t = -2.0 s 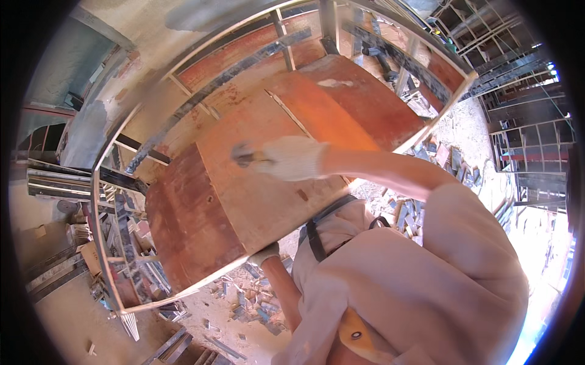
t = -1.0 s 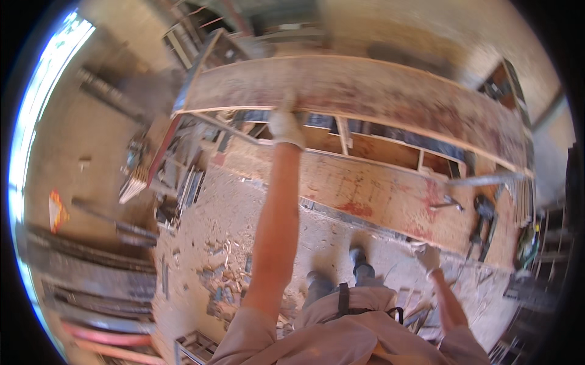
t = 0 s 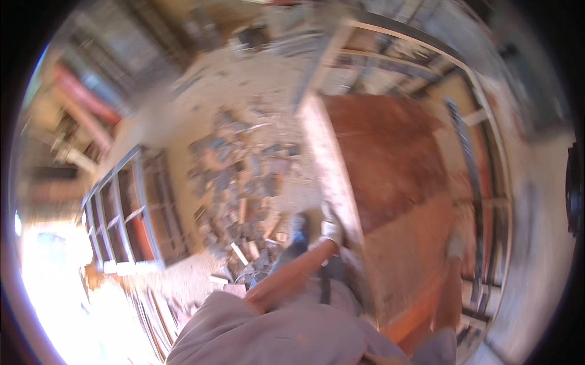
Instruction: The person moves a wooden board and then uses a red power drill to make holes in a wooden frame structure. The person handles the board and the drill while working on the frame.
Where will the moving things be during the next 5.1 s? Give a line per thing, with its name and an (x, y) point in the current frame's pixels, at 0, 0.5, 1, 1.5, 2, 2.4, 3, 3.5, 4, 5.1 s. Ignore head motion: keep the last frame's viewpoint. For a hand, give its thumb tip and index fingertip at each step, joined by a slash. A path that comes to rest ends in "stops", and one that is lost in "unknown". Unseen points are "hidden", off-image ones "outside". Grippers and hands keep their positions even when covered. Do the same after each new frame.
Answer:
wooden frame with red-brown plywood panels: (407, 214) (423, 172) (305, 133) (231, 156) (243, 193) (261, 184) (244, 169) (214, 170) (185, 187) (185, 187)
left hand: (328, 202)/(340, 214) (325, 207)/(345, 213) (238, 223)/(256, 200) (199, 234)/(215, 218) (214, 230)/(228, 216) (242, 214)/(249, 199) (196, 196)/(200, 186) (183, 189)/(185, 187) (345, 174)/(341, 167) (380, 298)/(379, 295)
right hand: (451, 238)/(457, 236) (461, 187)/(466, 192) (315, 84)/(333, 82) (172, 134)/(179, 134) (186, 176)/(189, 176) (214, 162)/(220, 159) (190, 140)/(196, 137) (190, 120)/(193, 119) (213, 141)/(216, 138) (275, 321)/(274, 317)

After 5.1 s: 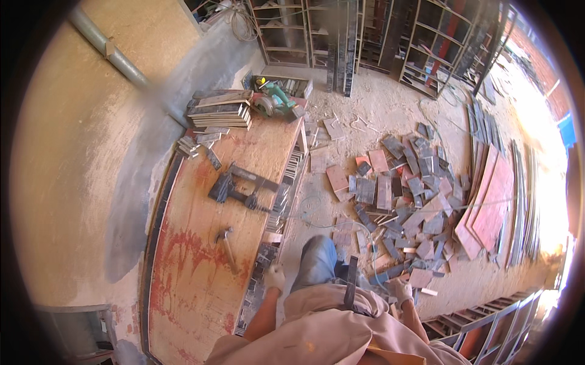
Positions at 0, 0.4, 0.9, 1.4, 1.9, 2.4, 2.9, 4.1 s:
black marker pen: hidden hidden hidden hidden (410, 207) (461, 296) (487, 322) (430, 362)
black marker cap: hidden hidden hidden hidden hidden hidden (485, 314) (471, 319)
left hand: (275, 269)/(276, 269) (248, 117)/(247, 118) (252, 94)/(246, 99) (245, 94)/(243, 96) (404, 203)/(403, 206) (456, 293)/(465, 298) (483, 311)/(484, 309) (471, 322)/(470, 319)
right hand: (391, 282)/(389, 284) (400, 252)/(399, 255) (384, 292)/(387, 291) (377, 220)/(373, 228) (421, 202)/(415, 203) (462, 295)/(453, 288) (490, 330)/(487, 328) (431, 363)/(427, 363)

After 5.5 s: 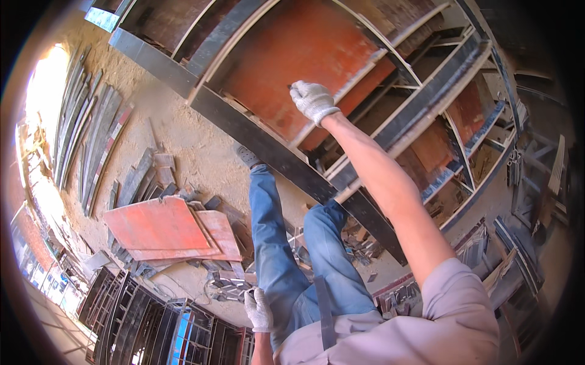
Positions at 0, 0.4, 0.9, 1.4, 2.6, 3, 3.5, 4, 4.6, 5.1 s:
black marker pen: (292, 88) (289, 87) (296, 55) (170, 24) outside (126, 2) hidden hidden hidden hidden
black marker cap: (253, 290) (214, 278) (186, 262) hidden hidden hidden hidden hidden hidden hidden
left hand: (255, 289)/(259, 293) (217, 274)/(223, 282) (189, 256)/(196, 265) (136, 209)/(141, 217) (52, 124)/(53, 131) (48, 116)/(47, 122) (47, 96)/(48, 99) (46, 92)/(48, 95) unknown
right hand: (293, 90)/(298, 90) (292, 91)/(296, 92) (295, 59)/(303, 55) (172, 23)/(176, 23) outside (123, 3)/(128, 2) unknown

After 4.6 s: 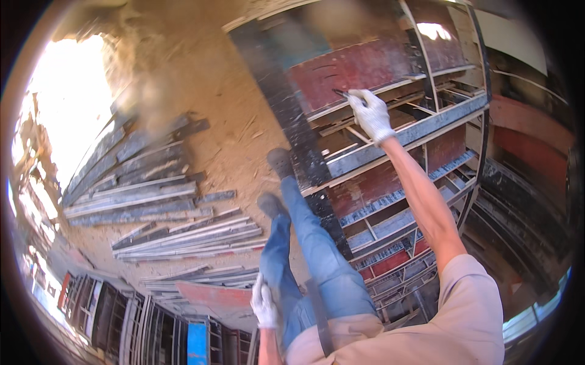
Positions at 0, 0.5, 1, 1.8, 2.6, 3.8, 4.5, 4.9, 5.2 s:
black marker pen: (343, 94) (134, 305) (27, 248) hidden hidden hidden hidden hidden hidden
black marker cap: hidden (130, 288) (30, 254) hidden hidden hidden hidden hidden hidden
left hand: (264, 286)/(263, 276) (118, 299)/(121, 276) (28, 249)/(33, 241) (266, 247)/(278, 247) (350, 283)/(355, 271) (372, 314)/(373, 310) (391, 329)/(392, 327) (396, 308)/(394, 304) (380, 306)/(377, 305)
right hand: (352, 97)/(348, 95) (140, 317)/(132, 292) unknown

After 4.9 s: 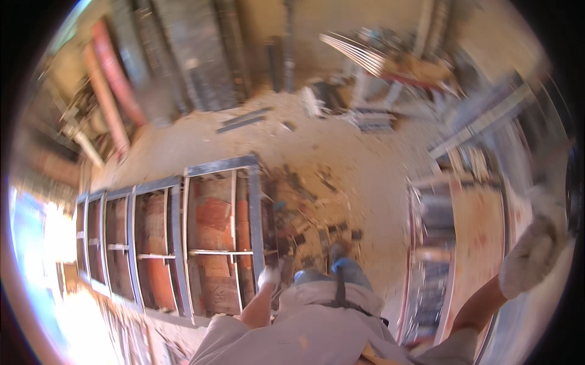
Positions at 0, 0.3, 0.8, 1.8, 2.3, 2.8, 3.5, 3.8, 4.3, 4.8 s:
red corded power drill: hidden (120, 155) (120, 155) (120, 155) (120, 155) (120, 155) (70, 164) (67, 170) (68, 177) (75, 189)
left hand: (278, 269)/(273, 270) (284, 299)/(280, 301) (230, 124)/(234, 129) (117, 145)/(118, 147) (108, 155)/(110, 156) (101, 163)/(101, 164) (78, 179)/(83, 169) (66, 174)/(69, 173) (65, 181)/(66, 180) (70, 189)/(77, 192)
right hand: (530, 203)/(530, 181) (348, 90)/(344, 90) (332, 122)/(336, 123) (172, 98)/(176, 98) (124, 133)/(127, 132) (125, 159)/(128, 155) (74, 146)/(76, 144) (70, 153)/(69, 154) (65, 172)/(63, 176) (69, 184)/(69, 188)

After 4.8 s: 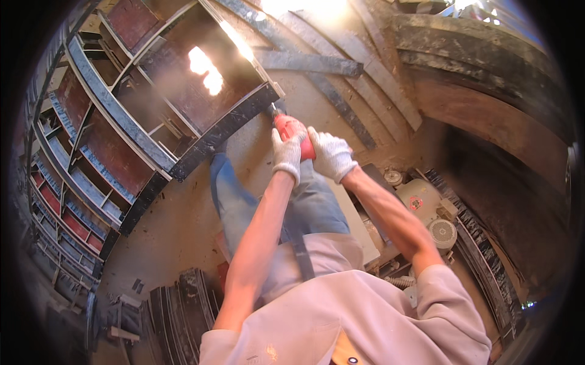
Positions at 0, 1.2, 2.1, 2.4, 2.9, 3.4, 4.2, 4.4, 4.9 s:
red corded power drill: (292, 133) (279, 108) (276, 111) (272, 109) (276, 107) (265, 114) (200, 189) (196, 190) (192, 188)
left hand: (303, 131)/(278, 129) (279, 102)/(275, 103) (276, 110)/(271, 113) (269, 111)/(271, 110) (271, 106)/(275, 102) (273, 99)/(276, 105) (199, 182)/(192, 186) (193, 185)/(188, 187) (188, 182)/(188, 181)
right hand: (316, 153)/(313, 134) (301, 116)/(297, 107) (294, 116)/(292, 108) (285, 116)/(283, 110) (291, 110)/(290, 108) (284, 111)/(286, 104) (220, 200)/(208, 178) (212, 201)/(203, 184) (201, 200)/(199, 191)

